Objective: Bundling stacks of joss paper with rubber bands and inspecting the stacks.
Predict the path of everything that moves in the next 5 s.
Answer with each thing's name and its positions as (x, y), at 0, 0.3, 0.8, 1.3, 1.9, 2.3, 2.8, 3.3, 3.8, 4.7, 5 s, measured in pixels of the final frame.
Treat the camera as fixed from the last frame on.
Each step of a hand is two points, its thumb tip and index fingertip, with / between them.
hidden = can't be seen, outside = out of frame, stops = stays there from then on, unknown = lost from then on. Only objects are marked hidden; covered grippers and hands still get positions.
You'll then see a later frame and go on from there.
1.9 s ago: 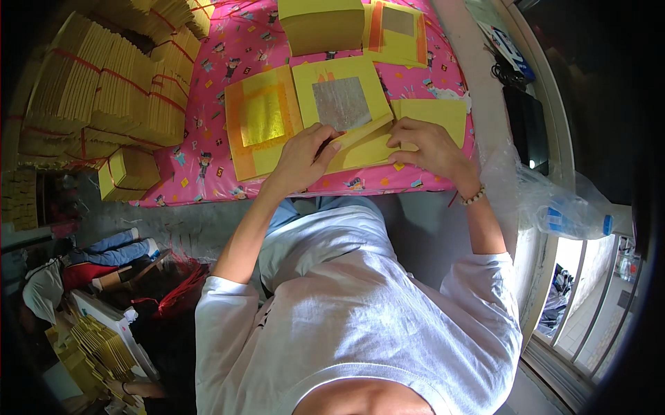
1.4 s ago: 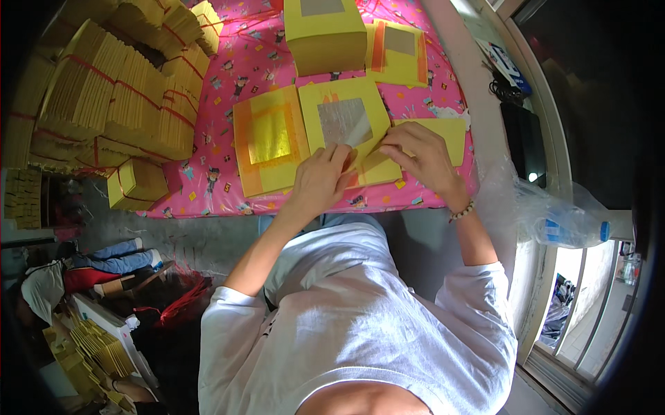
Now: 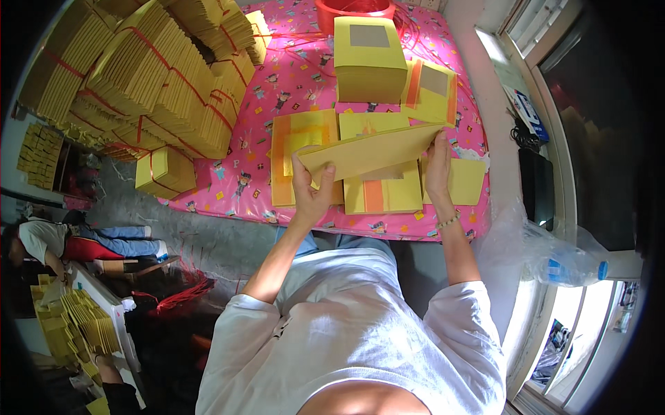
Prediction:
yellow joss paper sheaf with silver foil: (369, 151) (372, 153) (373, 152) (371, 154) (379, 167) (393, 187) (373, 170) stops
left hand: (332, 164)/(317, 149) (339, 166)/(318, 149) (337, 162)/(322, 148) (334, 163)/(321, 149) (346, 166)/(340, 151) (385, 183)/(382, 151) (369, 166)/(362, 148) (367, 165)/(356, 141) (361, 154)/(368, 147) (364, 162)/(362, 142) (359, 163)/(353, 154)
right hand: (442, 131)/(423, 123) (447, 133)/(422, 127) (451, 136)/(427, 127) (450, 136)/(426, 140) (445, 134)/(431, 123) (396, 148)/(385, 141) (393, 173)/(394, 146) (386, 178)/(389, 155) (385, 169)/(386, 150) (381, 177)/(387, 149) (386, 172)/(382, 159)

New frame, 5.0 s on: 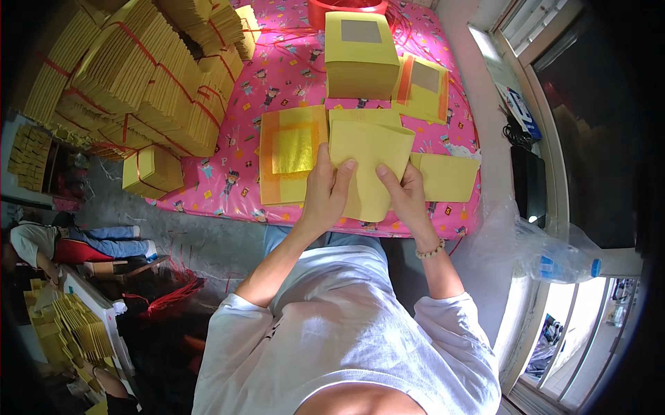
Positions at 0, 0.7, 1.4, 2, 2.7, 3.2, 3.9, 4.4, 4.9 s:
yellow joss paper sheaf with silver foil: (369, 169) (366, 177) (361, 178) (351, 170) (344, 158) (391, 206) (442, 177) stops
left hand: (352, 160)/(345, 151) (345, 162)/(342, 154) (344, 159)/(345, 148) (335, 154)/(336, 145) (322, 148)/(322, 137) (374, 190)/(371, 176) (358, 186)/(359, 175) (358, 194)/(359, 183) (360, 206)/(361, 188)
right hand: (379, 169)/(374, 156) (394, 146)/(385, 151) (378, 172)/(368, 171) (366, 184)/(360, 184) (366, 197)/(361, 195) (406, 197)/(405, 189) (462, 184)/(462, 182) (460, 186)/(469, 182) (460, 188)/(468, 183)

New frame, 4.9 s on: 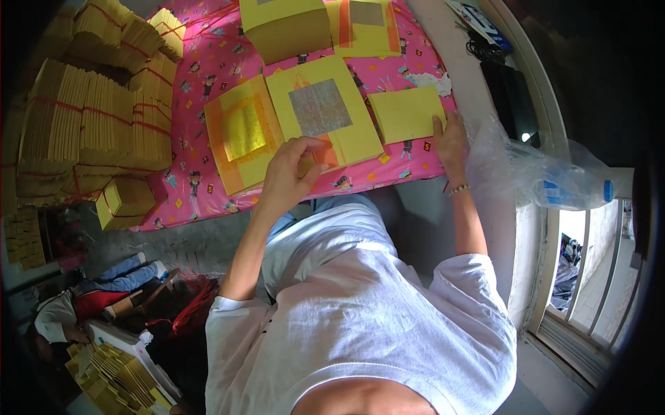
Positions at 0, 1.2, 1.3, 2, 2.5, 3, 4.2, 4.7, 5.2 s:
yellow joss paper sheaf with silver foil: (322, 114) (311, 117) (311, 116) (298, 97) (321, 103) (317, 112) (322, 122) (327, 127) (326, 138)
left hand: (323, 167)/(319, 148) (322, 165)/(319, 161) (322, 165)/(319, 162) (314, 150)/(322, 130) (306, 146)/(302, 127) (314, 134)/(304, 104) (319, 111)/(323, 102) (325, 129)/(316, 115) (323, 125)/(319, 107)
right hand: (436, 118)/(444, 111) (357, 158)/(356, 151) (357, 158)/(355, 151) (345, 125)/(353, 93) (335, 153)/(345, 90) (328, 145)/(332, 101) (335, 108)/(334, 97) (342, 132)/(346, 112) (347, 123)/(343, 117)

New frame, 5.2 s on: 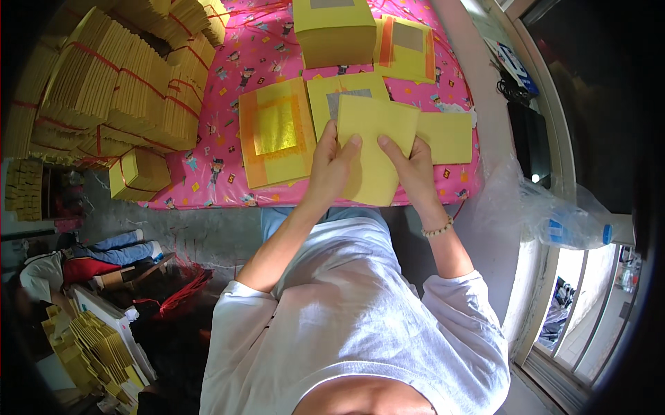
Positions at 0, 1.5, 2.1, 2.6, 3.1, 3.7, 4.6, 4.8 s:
yellow joss paper sheaf with silver foil: (374, 148) (373, 151) (372, 145) (358, 128) (380, 165) (455, 140) (443, 131) (443, 131)
left hand: (359, 137)/(358, 118) (351, 136)/(351, 121) (349, 128)/(348, 115) (335, 120)/(333, 106) (354, 150)/(356, 139) (339, 132)/(339, 125) (352, 186)/(349, 163) (347, 186)/(346, 167)
right hand: (382, 139)/(378, 133) (385, 144)/(377, 142) (376, 163)/(370, 160) (372, 175)/(366, 170) (395, 158)/(392, 152) (468, 152)/(469, 148) (456, 147)/(465, 141) (412, 163)/(417, 151)

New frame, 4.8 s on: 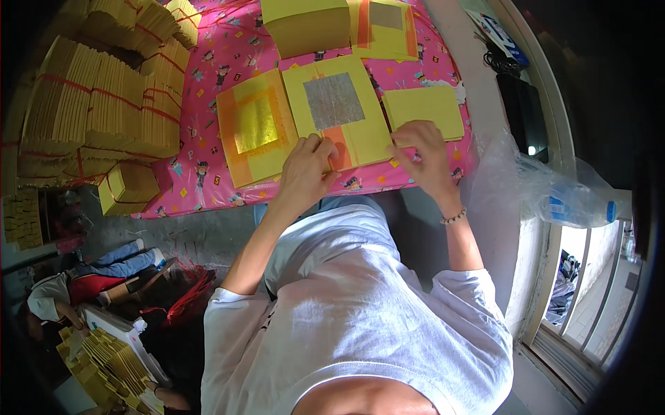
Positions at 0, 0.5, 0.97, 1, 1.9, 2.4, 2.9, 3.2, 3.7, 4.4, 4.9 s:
yellow joss paper sheaf with silver foil: (336, 108) (336, 109) (335, 108) (335, 108) (334, 93) (357, 115) (350, 116) (351, 114) (358, 119) (349, 112) (347, 112)
left hand: (334, 176)/(331, 157) (335, 168)/(329, 163) (336, 165)/(330, 162) (336, 164)/(330, 162) (327, 139)/(331, 123) (327, 134)/(312, 116) (335, 118)/(327, 94) (335, 108)/(336, 93) (348, 124)/(335, 92) (337, 102)/(336, 90) (338, 103)/(338, 94)
right hand: (400, 146)/(403, 134) (378, 161)/(376, 150) (377, 158)/(375, 150) (377, 158)/(375, 151) (371, 122)/(391, 85) (350, 159)/(353, 110) (360, 111)/(355, 98) (357, 111)/(357, 96) (358, 132)/(362, 100) (351, 102)/(355, 87) (349, 100)/(349, 90)

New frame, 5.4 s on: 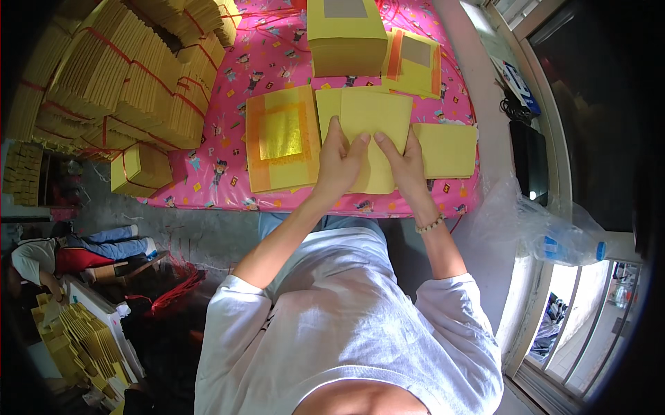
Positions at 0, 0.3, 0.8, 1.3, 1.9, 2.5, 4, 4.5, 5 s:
yellow joss paper sheaf with silver foil: (374, 140) (374, 142) (369, 146) (359, 153) (354, 158) (355, 158) (349, 144) (369, 174) (432, 147)
left hand: (366, 134)/(357, 121) (364, 140)/(352, 126) (358, 146)/(348, 126) (351, 148)/(341, 130) (348, 152)/(340, 132) (350, 148)/(343, 132) (342, 136)/(336, 118) (361, 162)/(359, 145) (420, 134)/(416, 122)
right hand: (377, 135)/(382, 118) (379, 139)/(382, 121) (381, 139)/(381, 123) (383, 135)/(378, 128) (391, 133)/(385, 136) (377, 153)/(369, 148) (379, 157)/(374, 159) (406, 157)/(401, 152) (466, 152)/(465, 148)

